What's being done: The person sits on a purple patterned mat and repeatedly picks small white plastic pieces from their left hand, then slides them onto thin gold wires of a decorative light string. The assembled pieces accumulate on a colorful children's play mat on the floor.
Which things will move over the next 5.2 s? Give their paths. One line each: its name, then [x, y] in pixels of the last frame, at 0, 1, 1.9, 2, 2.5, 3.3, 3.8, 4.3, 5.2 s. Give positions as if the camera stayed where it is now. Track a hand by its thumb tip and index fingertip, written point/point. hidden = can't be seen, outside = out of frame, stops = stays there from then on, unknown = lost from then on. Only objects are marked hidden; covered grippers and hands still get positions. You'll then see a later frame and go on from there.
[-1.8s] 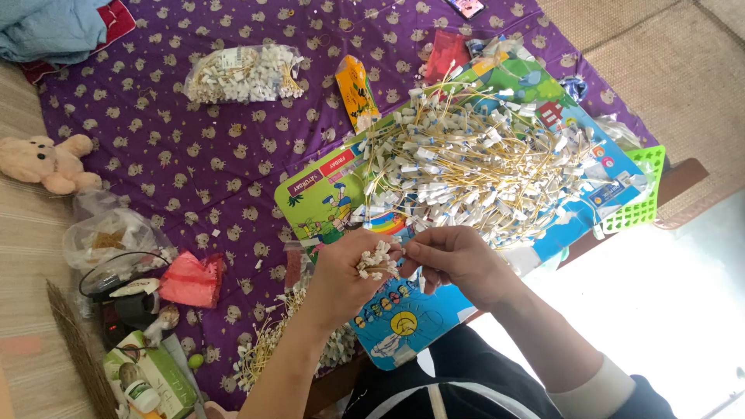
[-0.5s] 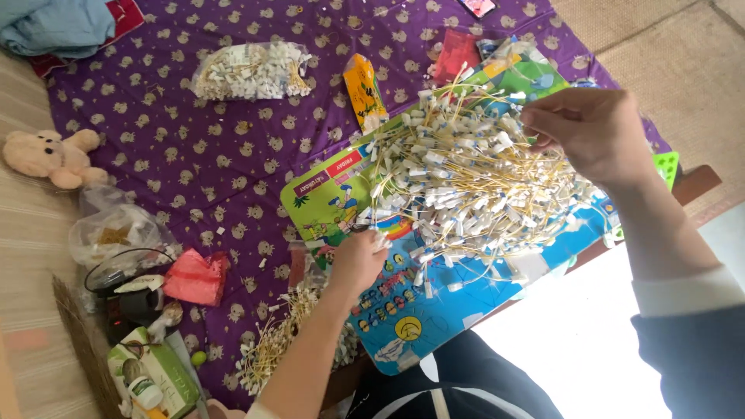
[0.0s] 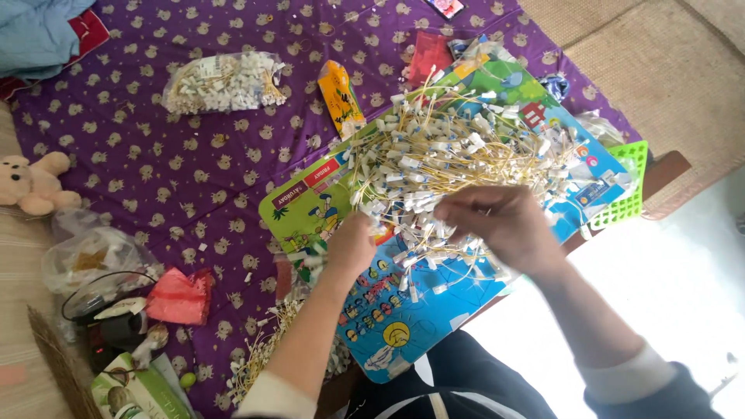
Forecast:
bundle of gold wires with white connectors: [374, 230] [362, 267] [367, 281] [370, 283] [376, 262] [385, 246] [386, 251] [341, 261] [353, 273]
gold wire with white connectors: [438, 221] [396, 253] [402, 267] [400, 268] [394, 261] hidden hidden hidden hidden
gold wire with white connectors: hidden hidden hidden hidden hidden [459, 135] [453, 86] [365, 250] [387, 264]
left hand: [372, 238]/[370, 230] [396, 260]/[396, 252] [394, 262]/[403, 254] [391, 258]/[401, 252] [397, 270]/[406, 260] [386, 256]/[379, 249] [381, 257]/[378, 257] [355, 251]/[364, 248] [380, 267]/[382, 253]
right hand: [445, 213]/[437, 212] [402, 249]/[394, 250] [409, 259]/[405, 263] [406, 258]/[402, 263] [408, 261]/[400, 259] [454, 139]/[458, 132] [462, 96]/[463, 85] [371, 254]/[369, 256] [391, 266]/[386, 268]

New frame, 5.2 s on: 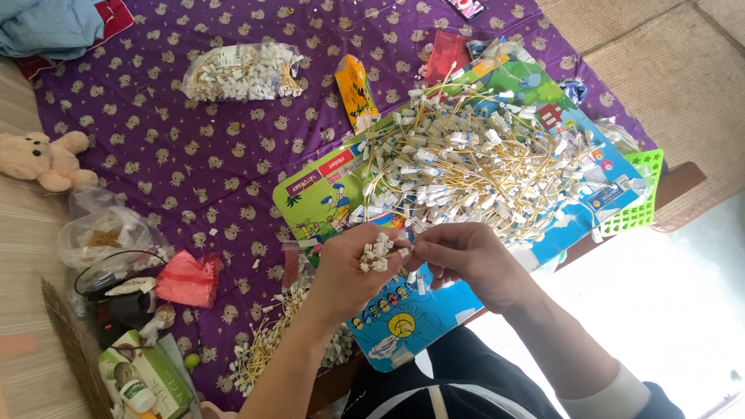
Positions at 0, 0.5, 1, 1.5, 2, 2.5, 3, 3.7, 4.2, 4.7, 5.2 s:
bundle of gold wires with white connectors: [376, 254] [373, 263] [381, 247] [335, 240] [407, 249] [367, 235] [374, 258] [379, 268] [369, 260] [334, 250] [393, 252]
gold wire with white connectors: hidden hidden hidden hidden [477, 149] [403, 237] [402, 244] [409, 255] [402, 250] hidden hidden
left hand: [403, 250]/[405, 236] [399, 253]/[404, 240] [405, 258]/[409, 247] [351, 238]/[359, 219] [405, 253]/[398, 252] [395, 232]/[396, 233] [395, 245]/[397, 233] [400, 259]/[403, 247] [393, 263]/[400, 250] [362, 247]/[373, 242] [390, 262]/[385, 261]
right hand: [414, 250]/[407, 252] [412, 252]/[407, 253] [413, 253]/[403, 254] [453, 154]/[448, 150] [485, 153]/[481, 143] [405, 236]/[403, 237] [406, 241]/[396, 245] [413, 252]/[408, 258] [409, 251]/[403, 261] [480, 158]/[478, 151] [505, 123]/[498, 122]

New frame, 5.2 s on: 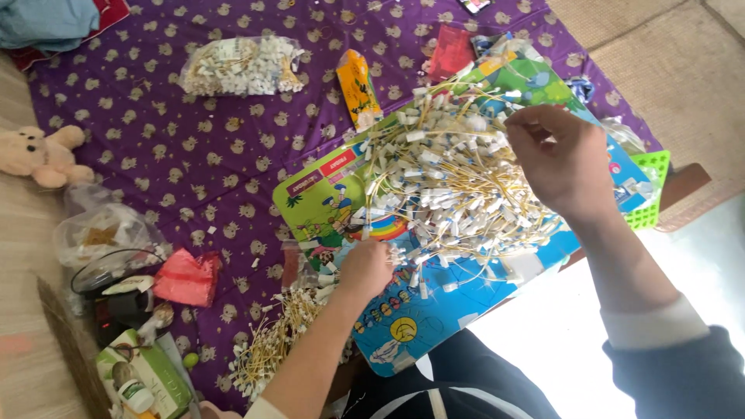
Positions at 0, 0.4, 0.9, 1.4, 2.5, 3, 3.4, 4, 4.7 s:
bundle of gold wires with white connectors: [395, 254] [403, 249] [370, 246] [377, 263] [366, 249] [397, 247] [414, 246] [377, 242] [376, 273]
gold wire with white connectors: [504, 122] [479, 217] [404, 243] [419, 251] hidden hidden hidden hidden hidden
gold wire with white connectors: hidden hidden hidden hidden hidden [468, 115] [495, 138] [406, 251] [412, 254]
left hand: [391, 265]/[386, 263] [402, 263]/[397, 253] [400, 239]/[406, 243] [413, 262]/[414, 244] [394, 265]/[398, 254] [396, 258]/[388, 250] [407, 258]/[402, 251] [391, 254]/[400, 247] [409, 261]/[407, 248]
right hand: [514, 127]/[507, 126] [490, 212]/[473, 209] [406, 245]/[397, 243] [426, 251]/[418, 234] [440, 203]/[435, 206] [475, 118]/[467, 113] [509, 123]/[497, 141] [406, 246]/[409, 265] [411, 255]/[406, 258]

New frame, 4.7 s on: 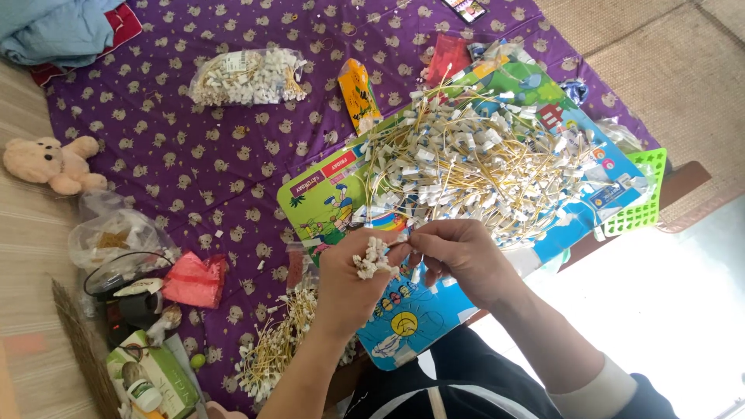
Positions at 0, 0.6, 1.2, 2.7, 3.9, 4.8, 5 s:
bundle of gold wires with white connectors: [374, 258] [382, 246] [384, 254] [392, 254] [372, 234] [378, 250] [375, 247]
gold wire with white connectors: hidden hidden hidden [478, 133] [406, 231] stops
left hand: [404, 246]/[403, 235] [405, 249]/[408, 239] [406, 245]/[414, 234] [391, 265]/[382, 260] [401, 226]/[402, 221] [402, 229]/[411, 221] [405, 226]/[411, 220]
right hand: [408, 242]/[404, 247] [416, 247]/[409, 241] [417, 241]/[411, 250] [483, 135]/[482, 125] [406, 230]/[397, 233] [413, 234]/[409, 239] [415, 235]/[409, 239]

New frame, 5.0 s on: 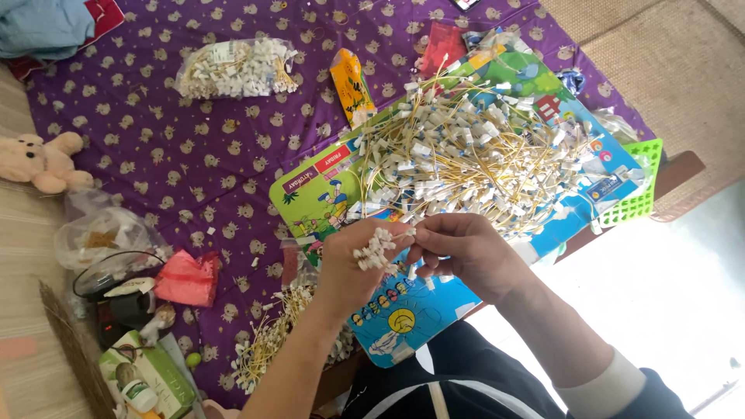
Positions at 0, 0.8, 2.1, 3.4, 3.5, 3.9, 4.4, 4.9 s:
bundle of gold wires with white connectors: [375, 250] [345, 245] [389, 245] [369, 238] [359, 235] [363, 236] [349, 233] [372, 242]
gold wire with white connectors: hidden hidden [470, 215] [397, 240] [406, 241] [428, 244] [426, 241] [414, 246]
left hand: [406, 229]/[411, 222] [373, 242]/[386, 249] [390, 253]/[383, 244] [391, 231]/[391, 240] [381, 236]/[381, 237] [364, 244]/[363, 244] [356, 244]/[346, 236] [380, 255]/[381, 251]
right hand: [415, 237]/[409, 240] [499, 189]/[496, 175] [480, 212]/[469, 205] [396, 239]/[394, 239] [408, 238]/[401, 239] [437, 233]/[429, 237] [435, 233]/[427, 237] [417, 242]/[411, 249]

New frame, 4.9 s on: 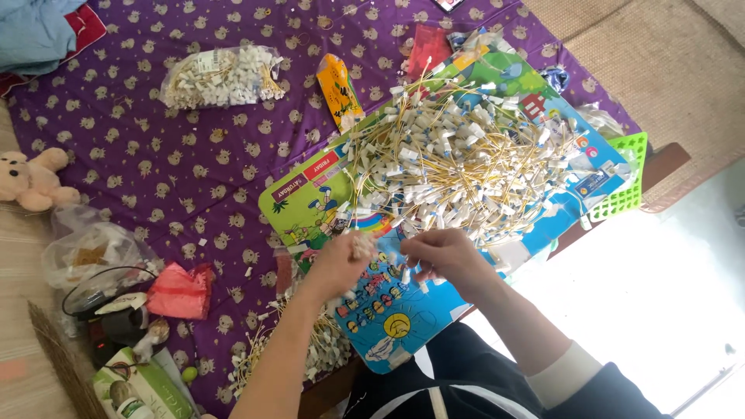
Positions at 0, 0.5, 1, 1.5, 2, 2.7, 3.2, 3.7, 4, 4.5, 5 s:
bundle of gold wires with white connectors: [361, 247] [361, 261] [367, 259] [379, 276] [370, 281] [374, 287] [365, 266] [315, 256] [350, 260] [376, 243] [325, 235]
gold wire with white connectors: [403, 250] [391, 265] [397, 251] [406, 263] [405, 263] [407, 267] [395, 264] hidden hidden hidden hidden
gold wire with white connectors: hidden hidden hidden hidden hidden hidden hidden hidden hidden [437, 124] [395, 229]
left hand: [369, 260]/[371, 256] [396, 272]/[390, 278] [399, 255]/[397, 247] [395, 266]/[400, 255] [397, 265]/[403, 252] [389, 268]/[404, 255] [394, 276]/[396, 261] [338, 246]/[357, 254] [364, 277]/[348, 272] [379, 254]/[369, 247] [355, 243]/[356, 251]
right hand: [405, 246]/[400, 253] [389, 263]/[387, 275] [399, 257]/[392, 258] [405, 269]/[401, 270] [409, 267]/[405, 269] [410, 268]/[409, 271] [400, 275]/[397, 277] [415, 191]/[421, 182] [416, 183]/[432, 176] [437, 129]/[434, 125] [402, 223]/[399, 216]

